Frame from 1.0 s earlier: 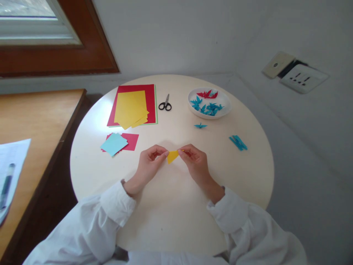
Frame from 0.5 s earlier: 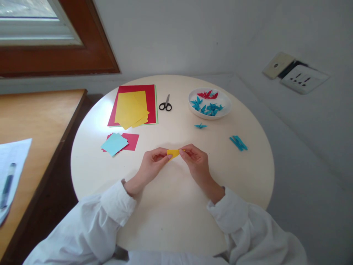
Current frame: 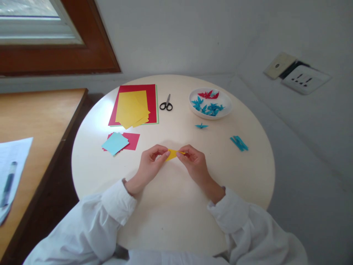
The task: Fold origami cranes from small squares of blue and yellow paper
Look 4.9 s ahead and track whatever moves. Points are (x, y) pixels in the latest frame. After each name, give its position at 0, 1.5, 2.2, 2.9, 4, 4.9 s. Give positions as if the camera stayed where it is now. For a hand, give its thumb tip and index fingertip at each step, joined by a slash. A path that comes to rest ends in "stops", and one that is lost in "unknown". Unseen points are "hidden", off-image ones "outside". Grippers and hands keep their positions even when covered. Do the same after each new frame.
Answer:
right hand: (177, 153)/(177, 156) (178, 151)/(178, 155) (180, 150)/(180, 148) (174, 155)/(177, 149) (175, 155)/(174, 154) (176, 154)/(176, 155)

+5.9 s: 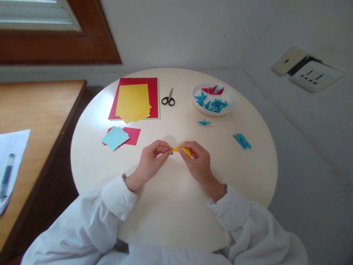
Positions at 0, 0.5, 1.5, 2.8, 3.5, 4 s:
left hand: (174, 152)/(169, 149) (177, 150)/(169, 149) (177, 152)/(175, 154) (175, 154)/(175, 156) stops

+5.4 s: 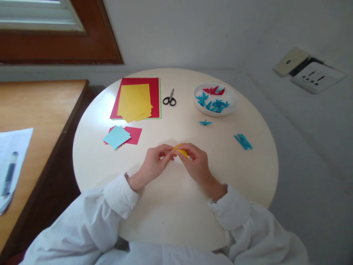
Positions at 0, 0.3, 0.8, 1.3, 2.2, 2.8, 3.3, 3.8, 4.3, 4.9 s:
small folded yellow origami paper: (180, 150) (177, 149) (175, 150) (173, 148) (169, 150) (170, 153) (171, 151) (168, 152) (167, 152) (170, 153)
left hand: (176, 152)/(176, 154) (174, 152)/(175, 155) (174, 152)/(175, 153) (173, 151)/(171, 142) (173, 152)/(175, 149) (170, 154)/(175, 152) (171, 153)/(174, 154) stops

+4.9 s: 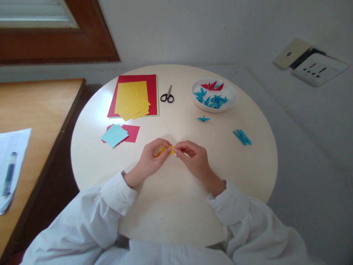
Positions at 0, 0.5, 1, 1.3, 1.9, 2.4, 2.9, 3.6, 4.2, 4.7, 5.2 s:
small folded yellow origami paper: (167, 150) (168, 151) (169, 151) (169, 151) (169, 151) (169, 150) (169, 150) (168, 150) (171, 147) (175, 143) (175, 138)
left hand: (172, 148)/(171, 151) (168, 150)/(169, 151) (168, 150)/(169, 153) (168, 150)/(168, 152) (169, 150)/(168, 152) (168, 149)/(168, 149) (167, 148)/(167, 149) (167, 149)/(167, 152) (170, 150)/(169, 144) (174, 146)/(168, 143) (178, 142)/(168, 138)
right hand: (175, 150)/(175, 151) (175, 149)/(175, 149) (175, 149)/(176, 150) (175, 150)/(177, 150) (175, 151)/(177, 151) (175, 150)/(177, 147) (175, 147)/(176, 142) (172, 149)/(173, 142) (178, 147)/(176, 140) (178, 144)/(175, 142) (177, 140)/(176, 141)

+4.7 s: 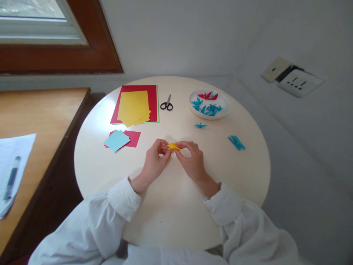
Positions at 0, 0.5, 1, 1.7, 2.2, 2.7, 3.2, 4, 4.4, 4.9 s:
left hand: (173, 150)/(168, 147) (177, 146)/(168, 143) (177, 149)/(172, 147) (175, 149)/(173, 147) (174, 149)/(171, 144) (170, 144)/(168, 145) (167, 146)/(168, 145) (171, 154)/(176, 153) (172, 152)/(173, 151) (171, 152)/(168, 149)
right hand: (177, 148)/(175, 146) (176, 144)/(175, 145) (176, 146)/(173, 147) (176, 148)/(169, 147) (176, 149)/(166, 144) (176, 148)/(165, 145) (177, 148)/(175, 144) (175, 152)/(175, 153) (174, 150)/(176, 150) (172, 148)/(174, 145)

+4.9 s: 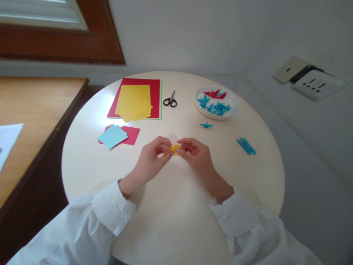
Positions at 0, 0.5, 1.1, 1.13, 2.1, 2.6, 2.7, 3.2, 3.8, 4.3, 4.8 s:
left hand: (174, 152)/(171, 149) (177, 154)/(175, 157) (176, 155)/(175, 160) (176, 155)/(175, 160) (171, 145)/(170, 152) (171, 144)/(169, 151) (171, 144)/(169, 151) (174, 147)/(171, 153) (173, 146)/(171, 151) (175, 149)/(173, 156) (174, 149)/(171, 156)
right hand: (175, 149)/(177, 145) (175, 150)/(177, 153) (175, 150)/(177, 153) (175, 150)/(176, 153) (177, 148)/(179, 139) (177, 147)/(181, 140) (177, 147)/(180, 141) (174, 151)/(176, 145) (175, 150)/(176, 156) (177, 149)/(178, 155) (180, 144)/(181, 152)

